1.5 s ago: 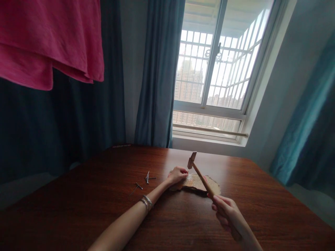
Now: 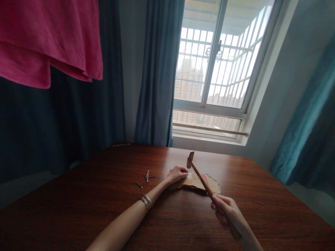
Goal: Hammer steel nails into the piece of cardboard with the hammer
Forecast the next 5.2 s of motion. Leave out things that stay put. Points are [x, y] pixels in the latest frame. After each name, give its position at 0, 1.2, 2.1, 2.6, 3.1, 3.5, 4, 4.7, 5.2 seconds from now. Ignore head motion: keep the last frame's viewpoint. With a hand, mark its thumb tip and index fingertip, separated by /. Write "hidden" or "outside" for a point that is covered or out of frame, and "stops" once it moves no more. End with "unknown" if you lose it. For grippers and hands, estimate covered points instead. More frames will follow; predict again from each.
wooden-handled hammer: [204, 183] [224, 189] stops
steel nail: [148, 173] [148, 173] [148, 174] [148, 173] [180, 158] [189, 166] [191, 170] [189, 173] [189, 173]
right hand: [214, 195]/[213, 204] [229, 201]/[228, 195] [229, 206]/[229, 202] [230, 198]/[232, 193] [198, 168]/[194, 167] [191, 168]/[188, 166] [193, 170]/[191, 170] [191, 172]/[189, 172] [191, 174]/[189, 175]

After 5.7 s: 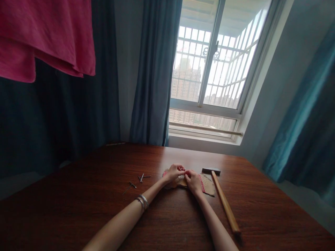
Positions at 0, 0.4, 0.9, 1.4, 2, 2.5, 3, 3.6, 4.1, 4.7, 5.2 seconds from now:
wooden-handled hammer: [219, 190] [219, 190] [217, 186] [213, 180] [202, 180] [202, 181] [202, 180] [201, 181] [199, 182] [201, 182] [206, 182]
right hand: [186, 174]/[184, 175] [196, 174]/[193, 171] [218, 191]/[221, 192] [214, 182]/[214, 188] [205, 180]/[200, 184] [204, 181]/[199, 185] [204, 181]/[199, 185] [203, 182]/[198, 184] [203, 181]/[197, 185] [203, 181]/[198, 184] [207, 182]/[206, 188]

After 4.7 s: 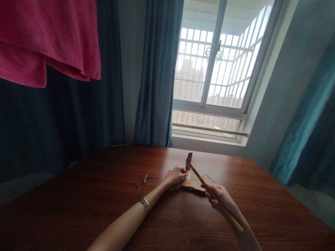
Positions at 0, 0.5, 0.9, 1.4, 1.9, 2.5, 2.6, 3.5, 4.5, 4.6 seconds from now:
wooden-handled hammer: [204, 184] [210, 184] [223, 186] [222, 187] [223, 190] stops
steel nail: [134, 183] [134, 183] [134, 183] [134, 183] [134, 183] [132, 184] [133, 184] [185, 190] [189, 172] [189, 172]
left hand: [188, 174]/[187, 175] [187, 175]/[188, 174] [187, 175]/[187, 167] [172, 159]/[174, 158] [145, 176]/[143, 177] [128, 191]/[126, 191] [128, 191]/[126, 191] [185, 196]/[185, 197] [176, 183]/[180, 184] [176, 183]/[180, 184]
right hand: [206, 183]/[201, 186] [211, 184]/[210, 190] [223, 190]/[224, 194] [223, 192]/[222, 194] [224, 195]/[225, 196] [223, 195]/[225, 195] [223, 195]/[224, 195] [189, 195]/[186, 193] [191, 170]/[189, 171] [191, 171]/[189, 172]

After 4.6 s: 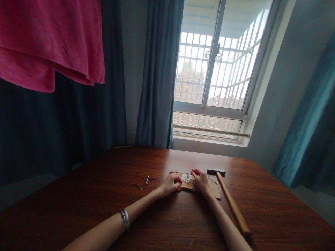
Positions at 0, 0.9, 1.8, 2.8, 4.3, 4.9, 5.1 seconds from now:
wooden-handled hammer: [225, 190] [225, 190] hidden [220, 179] [207, 181] stops
left hand: [178, 184]/[182, 185] [191, 175]/[190, 168] [191, 174]/[191, 174] stops
right hand: [193, 171]/[191, 173] [192, 176]/[190, 177] [208, 176]/[207, 172] [221, 182]/[221, 188] [211, 182]/[207, 187] stops

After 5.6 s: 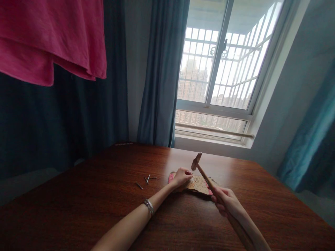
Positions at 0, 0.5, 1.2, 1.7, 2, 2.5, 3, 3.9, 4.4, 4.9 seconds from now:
wooden-handled hammer: [209, 183] [217, 183] [225, 190] [225, 192] [225, 191] [227, 196] stops
steel nail: [139, 185] [139, 185] [139, 185] [139, 185] [139, 185] [139, 185] [137, 187] [181, 183] [193, 190] [195, 191]
left hand: [192, 176]/[192, 177] [192, 176]/[192, 176] [193, 176]/[191, 166] [194, 174]/[191, 164] [185, 159]/[188, 160] [145, 181]/[136, 186] [137, 185]/[134, 188] [181, 185]/[180, 187] [194, 192]/[194, 194] [196, 194]/[195, 195]
right hand: [213, 186]/[209, 191] [219, 185]/[218, 191] [227, 193]/[224, 194] [227, 196]/[227, 195] [226, 195]/[227, 194] [229, 190]/[229, 189] [227, 191]/[227, 192] [197, 195]/[194, 192] [194, 201]/[192, 199] [195, 198]/[195, 196]

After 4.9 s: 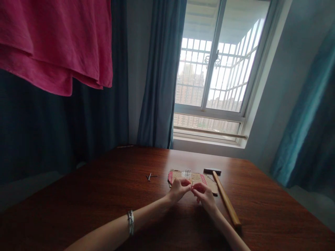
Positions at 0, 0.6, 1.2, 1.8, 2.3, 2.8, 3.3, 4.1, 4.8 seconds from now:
wooden-handled hammer: [221, 189] [221, 189] [221, 189] [221, 189] [221, 189] [220, 186] [218, 183] [209, 176] [207, 176]
steel nail: [192, 185] [196, 169] [192, 173] stops
left hand: [193, 186]/[193, 188] [185, 181]/[184, 185] [185, 180]/[184, 185] [191, 172]/[190, 166] [192, 172]/[192, 171] stops
right hand: [192, 189]/[192, 189] [197, 170]/[196, 170] [193, 173]/[191, 173] [192, 173]/[190, 173] [192, 174]/[191, 174] [203, 172]/[202, 166] [218, 186]/[221, 189] [210, 175]/[206, 177] [208, 176]/[204, 179]

